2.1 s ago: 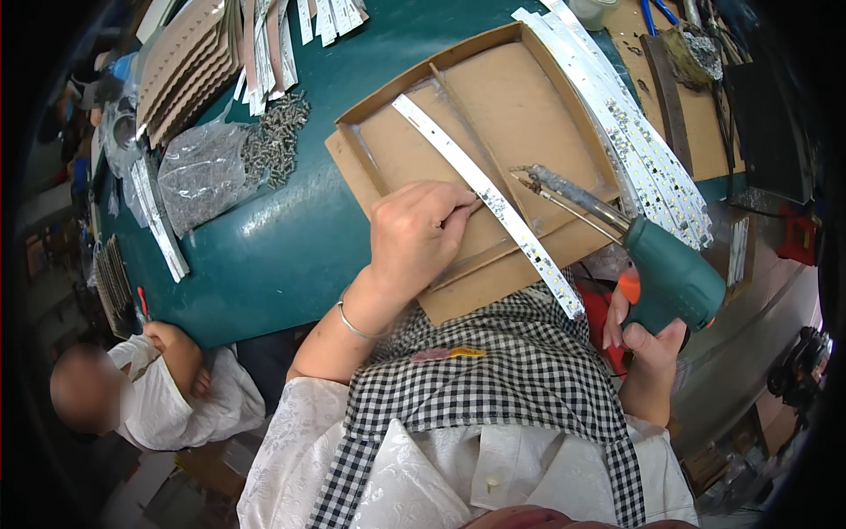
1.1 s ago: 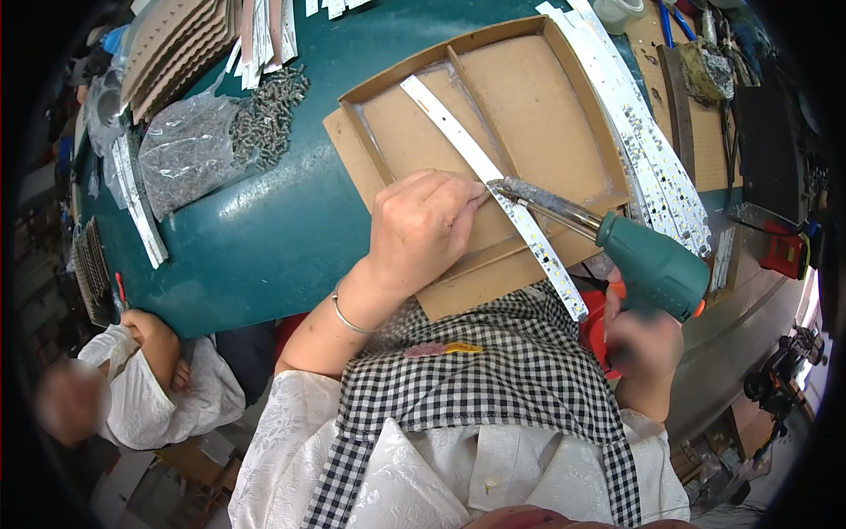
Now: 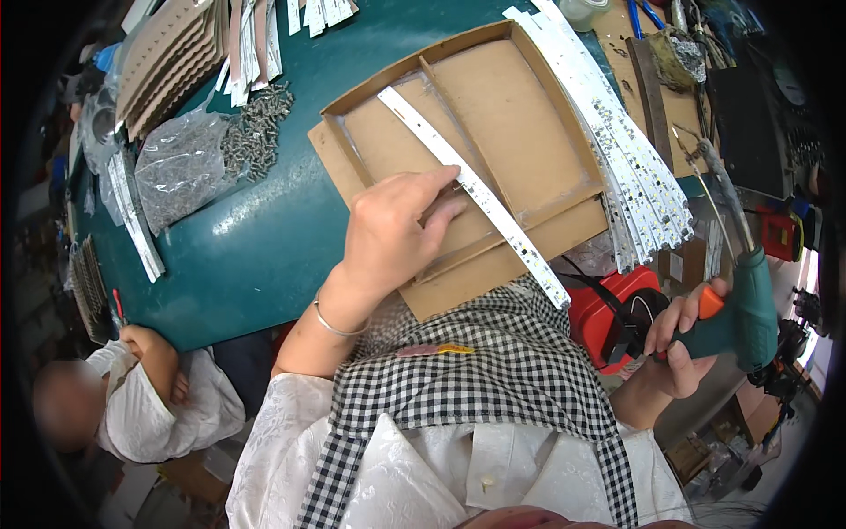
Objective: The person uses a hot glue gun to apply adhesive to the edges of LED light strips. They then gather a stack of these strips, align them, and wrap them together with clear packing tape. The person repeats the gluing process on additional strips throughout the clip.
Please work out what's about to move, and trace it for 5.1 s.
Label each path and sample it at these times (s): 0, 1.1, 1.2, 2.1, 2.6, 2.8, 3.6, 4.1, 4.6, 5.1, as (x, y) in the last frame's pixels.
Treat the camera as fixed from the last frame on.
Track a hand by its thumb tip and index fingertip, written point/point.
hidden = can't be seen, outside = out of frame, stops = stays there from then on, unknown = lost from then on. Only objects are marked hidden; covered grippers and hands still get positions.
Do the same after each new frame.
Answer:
green soldering gun: (748, 311) (686, 155) (718, 169) (612, 257) (617, 244) (599, 256) (579, 192) (563, 184) (572, 202) (586, 204)
white LED strip: (478, 190) (225, 293) (233, 290) (229, 276) stops
white LED strip: hidden hidden hidden (468, 197) (486, 180) (493, 179) (487, 194) stops
small wire-lead electronic component: hidden hidden hidden hidden hidden hidden (484, 254) (506, 257) (509, 250) (473, 185)
left hand: (453, 204)/(455, 180) (287, 324)/(297, 307) (279, 316)/(288, 303) (289, 128)/(275, 128) (296, 142)/(290, 129) (289, 133)/(281, 124) (480, 259)/(480, 239) (492, 272)/(503, 265) (499, 263)/(495, 248) (461, 189)/(460, 179)
right hand: (677, 349)/(718, 271) (667, 190)/(684, 167) (685, 199)/(699, 184) (558, 290)/(569, 259) (545, 282)/(569, 236) (548, 287)/(567, 252) (517, 254)/(535, 212) (513, 256)/(524, 204) (515, 244)/(521, 206) (539, 242)/(555, 205)

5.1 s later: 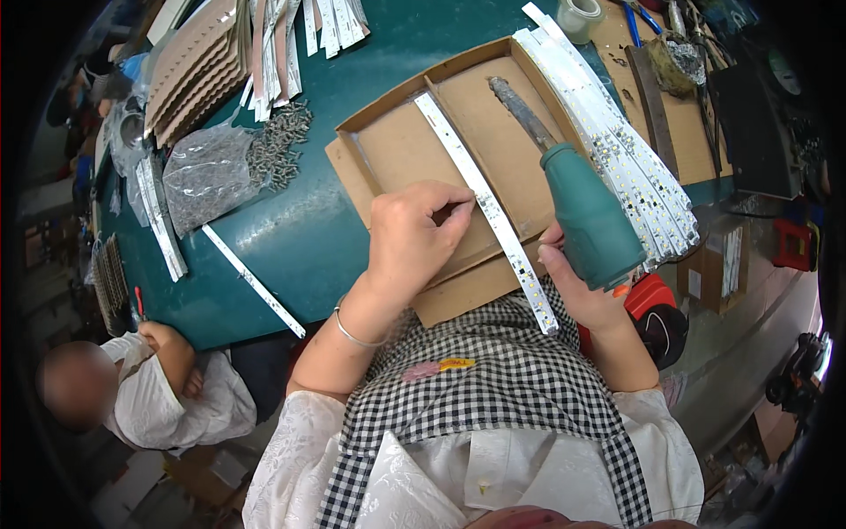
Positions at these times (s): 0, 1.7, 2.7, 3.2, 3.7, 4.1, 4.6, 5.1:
green soldering gun: (587, 214) (646, 273) (642, 263) (690, 256) (713, 297) (716, 394) (697, 235) (707, 223)
white LED strip: (490, 208) (490, 208) (490, 208) (490, 208) (490, 208) (480, 200) (329, 245) (237, 300)
left hand: (465, 202)/(464, 193) (468, 206)/(467, 197) (469, 204)/(467, 197) (468, 204)/(467, 199) (451, 219)/(454, 199) (506, 293)/(535, 272) (390, 332)/(408, 307) (275, 317)/(280, 306)
right hand: (541, 254)/(556, 217) (601, 328)/(615, 263) (598, 320)/(612, 262) (640, 319)/(646, 247) (655, 350)/(670, 278) (662, 342)/(721, 341) (650, 244)/(669, 248) (659, 233)/(689, 219)

